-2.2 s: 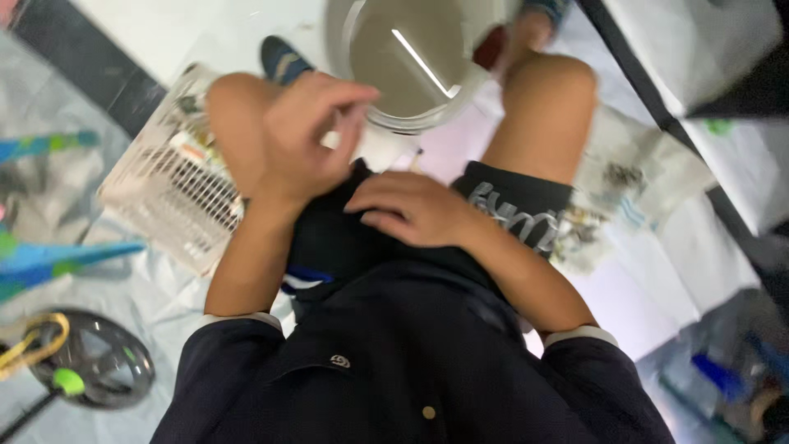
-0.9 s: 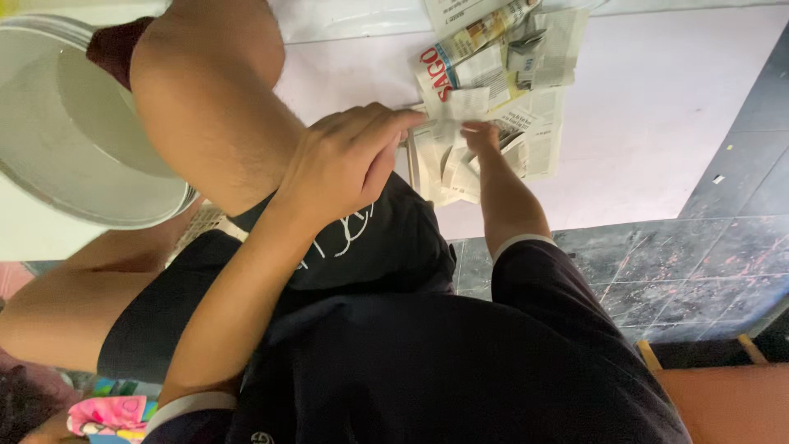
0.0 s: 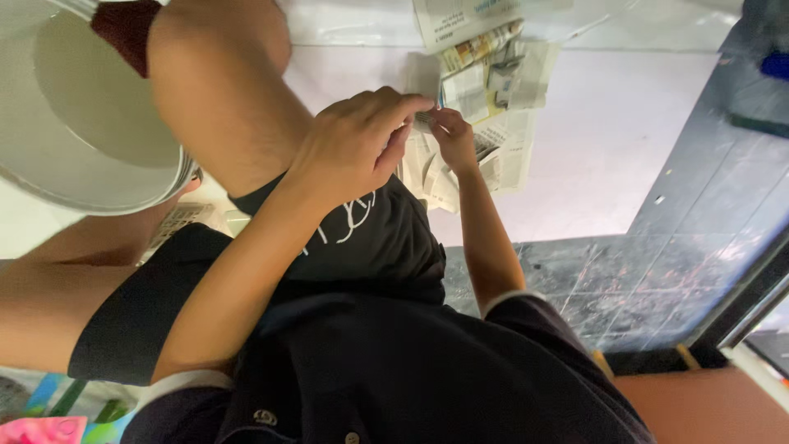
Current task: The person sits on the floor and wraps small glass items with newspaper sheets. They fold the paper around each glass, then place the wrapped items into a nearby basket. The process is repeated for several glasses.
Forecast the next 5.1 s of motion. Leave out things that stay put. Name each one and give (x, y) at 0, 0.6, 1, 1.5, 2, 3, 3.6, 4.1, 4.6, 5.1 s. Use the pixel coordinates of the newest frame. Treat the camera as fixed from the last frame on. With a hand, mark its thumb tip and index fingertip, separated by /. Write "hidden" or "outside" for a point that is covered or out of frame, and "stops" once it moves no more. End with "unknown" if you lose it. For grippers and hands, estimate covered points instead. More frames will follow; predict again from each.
newspaper sheet with blue headlines: (464, 94) (107, 185) outside outside (5, 205) (6, 182) (1, 179) (106, 196) (143, 207) (182, 192)
left hand: (406, 124)/(422, 100) (13, 212)/outside outside outside outside (88, 265)/(22, 181) outside/(36, 207) (62, 218)/(71, 207) (98, 188)/(114, 170) (90, 183)/(114, 164)
right hand: (432, 123)/(431, 114) (195, 211)/(161, 197) (36, 242)/outside (44, 277)/outside (3, 147)/(13, 136) (54, 209)/(62, 169) (76, 200)/(47, 152) (150, 198)/(132, 190) (105, 239)/(37, 183) unknown

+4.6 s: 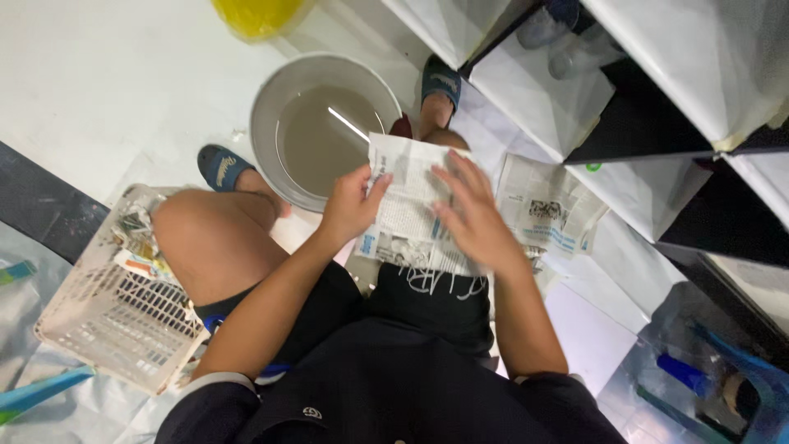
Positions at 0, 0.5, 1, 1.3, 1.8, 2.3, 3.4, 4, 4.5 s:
newspaper sheet with blue headlines: (425, 203) (434, 209) (431, 207) (423, 213) (455, 223) (455, 226) (425, 230) (433, 228) (427, 221)
small round white dish: hidden hidden hidden (453, 117) (436, 221) (436, 223) hidden hidden hidden
left hand: (387, 181)/(389, 178) (394, 177)/(402, 176) (391, 171)/(397, 170) (386, 185)/(387, 181) (393, 223)/(407, 208) (419, 263)/(427, 229) (438, 210)/(449, 189) (427, 204)/(442, 200) (414, 214)/(439, 195)

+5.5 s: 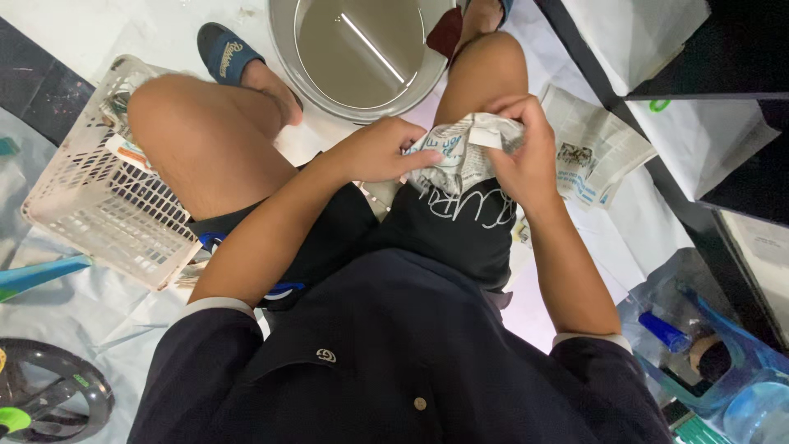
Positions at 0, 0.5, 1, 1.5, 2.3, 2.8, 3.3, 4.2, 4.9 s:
newspaper sheet with blue headlines: (462, 150) (459, 76) (414, 98) (410, 96) (153, 135) (196, 159) (170, 131) hidden hidden
left hand: (435, 158)/(428, 162) (410, 102)/(424, 103) (411, 95)/(404, 70) (396, 97)/(391, 79) (119, 144)/(128, 146) (199, 173)/(201, 174) (149, 121)/(142, 123) (572, 231)/(589, 215) (558, 237)/(575, 215)
right hand: (483, 132)/(504, 117) (471, 78)/(494, 61) (420, 106)/(437, 65) (418, 87)/(422, 75) (307, 265)/(295, 216) (283, 278)/(260, 257) (304, 255)/(284, 232) (489, 227)/(488, 221) (469, 216)/(476, 210)

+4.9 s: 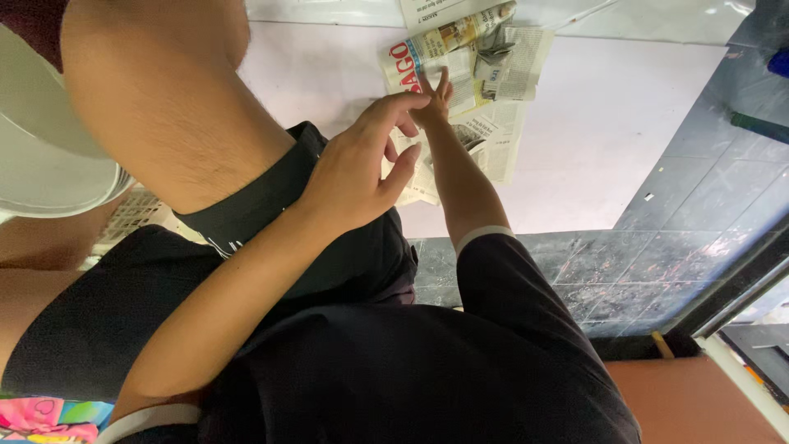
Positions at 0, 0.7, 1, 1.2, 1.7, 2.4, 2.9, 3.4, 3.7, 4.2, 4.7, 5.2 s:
newspaper sheet with green photo and red headline: hidden (406, 50) outside outside outside outside outside outside (92, 189) (137, 142) (125, 144) (137, 179)
clear glass with blue print: outside outside outside outside outside outside outside outside outside outside outside (99, 150)
left hand: (416, 154)/(421, 100) (364, 217)/(361, 158) outside outside outside outside outside outside outside outside/(3, 162) outside (4, 206)/(21, 184)
right hand: (401, 94)/(408, 76) (443, 118)/(436, 88) (156, 294)/(106, 268) outside outside outside outside (109, 179)/(52, 146) outside outside outside (147, 247)/(193, 272)

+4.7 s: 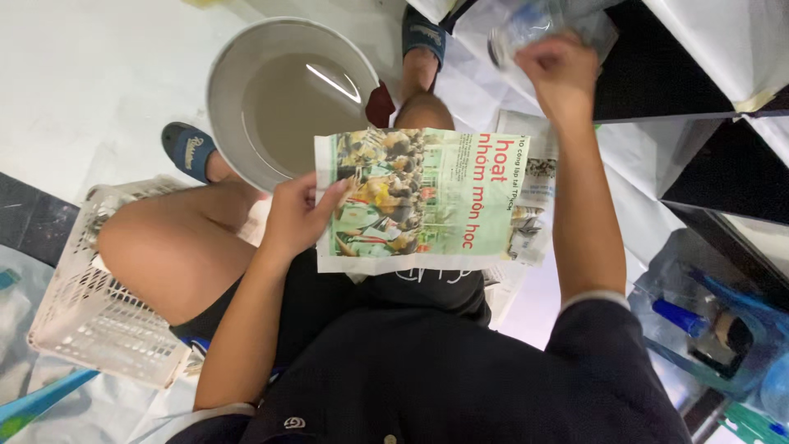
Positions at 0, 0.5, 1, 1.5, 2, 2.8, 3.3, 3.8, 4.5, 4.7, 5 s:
newspaper sheet with green photo and red headline: (425, 200) (406, 215) (425, 233) (426, 221) (400, 240) (410, 276) (409, 275) (409, 278) (402, 262) (410, 256) (408, 255)
clear glass with blue print: (528, 33) (435, 196) (371, 229) (353, 208) (373, 186) (398, 196) (394, 204) (402, 211) (426, 212) (434, 216) hidden
left hand: (343, 188)/(347, 183) (337, 199)/(343, 193) (345, 209)/(356, 207) (349, 242)/(351, 205) (347, 218)/(351, 196) (378, 188)/(390, 159) (317, 181)/(366, 170) (387, 248)/(382, 192) (386, 227)/(396, 211) (395, 236)/(402, 214) (404, 265)/(412, 243)
right hand: (517, 56)/(525, 54) (436, 242)/(478, 256) (385, 249)/(413, 252) (358, 235)/(362, 215) (398, 197)/(396, 161) (400, 232)/(386, 185) (397, 239)/(371, 200) (408, 267)/(383, 170) (424, 235)/(416, 199) (435, 217)/(411, 188) (426, 249)/(393, 198)

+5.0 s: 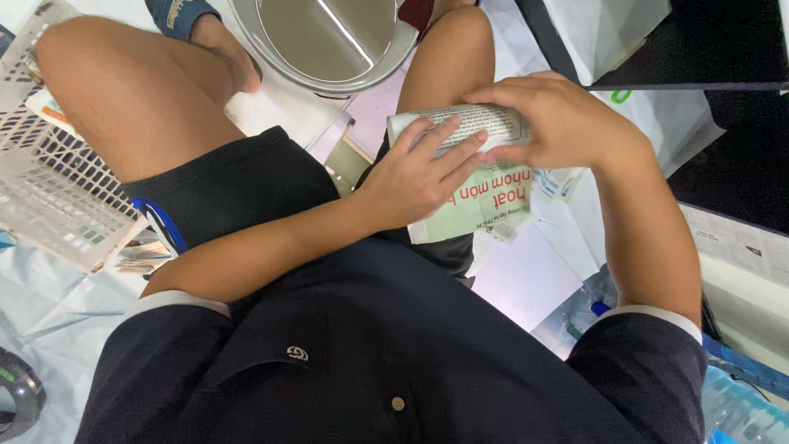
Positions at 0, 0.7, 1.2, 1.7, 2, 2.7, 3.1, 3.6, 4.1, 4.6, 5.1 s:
newspaper sheet with green photo and red headline: (466, 166) (462, 143) (475, 129) (477, 154) (475, 168) (420, 192) (389, 190) (295, 167) (3, 135) (112, 175) (133, 185)
left hand: (457, 176)/(477, 152) (442, 150)/(451, 77) (466, 143)/(484, 97) (460, 215)/(476, 188) (450, 241)/(459, 222) (402, 232)/(410, 181) (388, 225)/(386, 165) (298, 219)/(260, 128) (67, 161)/outside (139, 187)/(108, 191) (163, 191)/(112, 202)
right hand: (488, 163)/(469, 99) (481, 150)/(464, 91) (484, 155)/(476, 92) (492, 175)/(474, 131) (486, 162)/(472, 153) (428, 228)/(443, 141) (416, 202)/(407, 181) (296, 172)/(291, 150) (127, 323)/(88, 276) (124, 320)/(86, 311) (115, 309)/(79, 303)

